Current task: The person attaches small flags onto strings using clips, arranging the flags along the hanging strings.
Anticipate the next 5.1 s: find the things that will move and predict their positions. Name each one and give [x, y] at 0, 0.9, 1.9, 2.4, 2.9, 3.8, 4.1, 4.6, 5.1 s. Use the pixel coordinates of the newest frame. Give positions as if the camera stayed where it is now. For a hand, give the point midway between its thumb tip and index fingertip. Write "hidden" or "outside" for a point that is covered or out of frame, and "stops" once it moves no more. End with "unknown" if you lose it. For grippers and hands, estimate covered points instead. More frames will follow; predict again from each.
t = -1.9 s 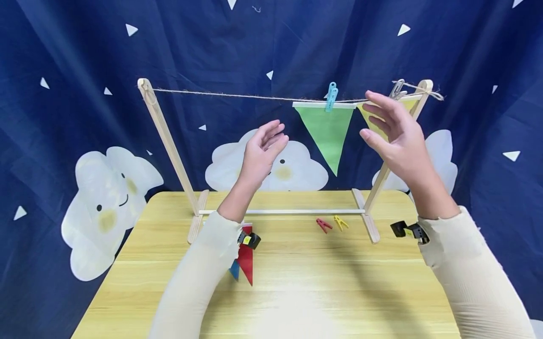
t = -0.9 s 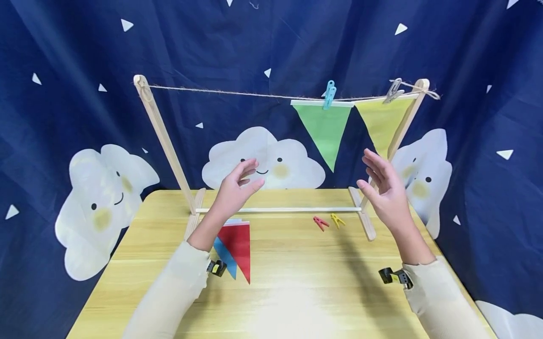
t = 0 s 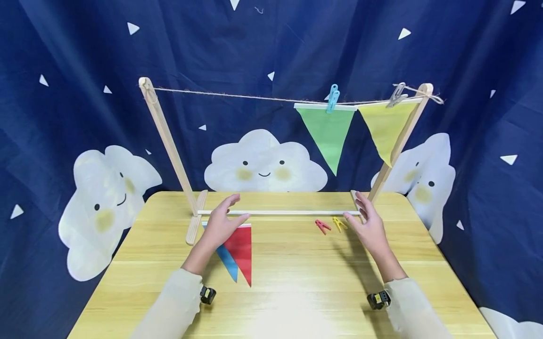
left hand: [243, 205] [229, 224] [223, 227] [225, 228] [224, 232] [225, 233] [225, 232] [229, 229] [229, 226]
right hand: [350, 203] [343, 222] [340, 228] [340, 229] [340, 229] [342, 229] [344, 228] [345, 222] [345, 217]

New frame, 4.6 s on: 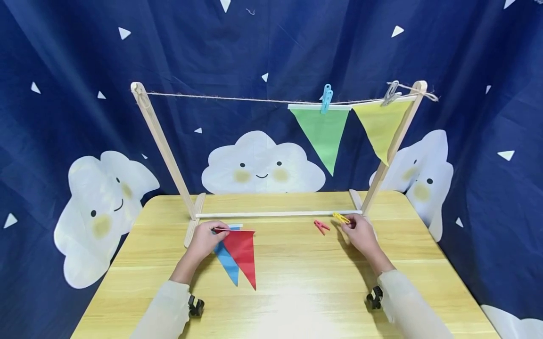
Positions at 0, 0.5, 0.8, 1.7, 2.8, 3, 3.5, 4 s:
red triangular flag: [243, 250] [242, 248] [242, 245] [243, 232] [248, 220] [249, 215] [251, 204] [256, 195]
yellow clothespin: [341, 218] [341, 214] [338, 210] [338, 199] [330, 180] [326, 176] [318, 165] [312, 154]
left hand: [227, 232] [227, 228] [228, 226] [228, 215] [232, 205] [232, 201] [232, 190] [234, 179]
right hand: [343, 222] [343, 217] [341, 213] [342, 202] [333, 183] [330, 178] [322, 166] [315, 153]

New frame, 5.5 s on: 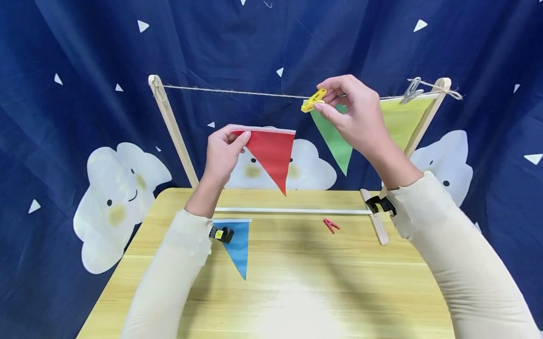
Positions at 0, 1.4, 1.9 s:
red triangular flag: [273, 153] [281, 128] [281, 125]
yellow clothespin: [313, 100] [296, 87] [288, 90]
left hand: [248, 130] [255, 103] [255, 100]
right hand: [317, 96] [297, 77] [287, 81]

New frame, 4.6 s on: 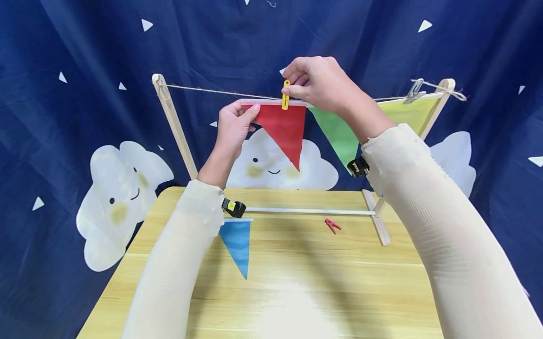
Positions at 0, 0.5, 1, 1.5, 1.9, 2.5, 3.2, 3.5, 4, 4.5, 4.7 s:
left hand: [256, 104] [253, 108] [241, 107] [239, 126] [245, 146] [249, 180] [244, 205] [239, 212] [231, 217] [228, 219] [226, 220]
right hand: [284, 83] [287, 80] [296, 87] [309, 124] [317, 148] [325, 178] [329, 203] [328, 213] [332, 225] [335, 227] [336, 228]

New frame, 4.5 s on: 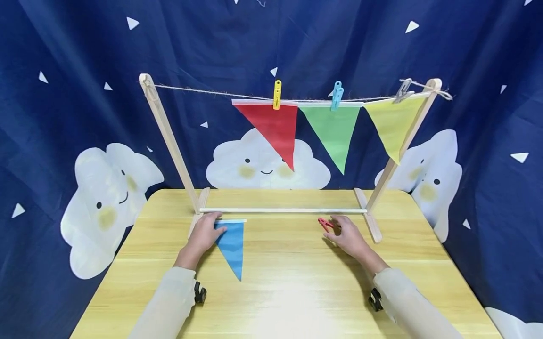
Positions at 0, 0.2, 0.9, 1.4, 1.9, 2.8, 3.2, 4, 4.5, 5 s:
red clothespin: [326, 224] [326, 224] [326, 223] [325, 223] [326, 223] [327, 224] [327, 224] [327, 225] [327, 221] [321, 213]

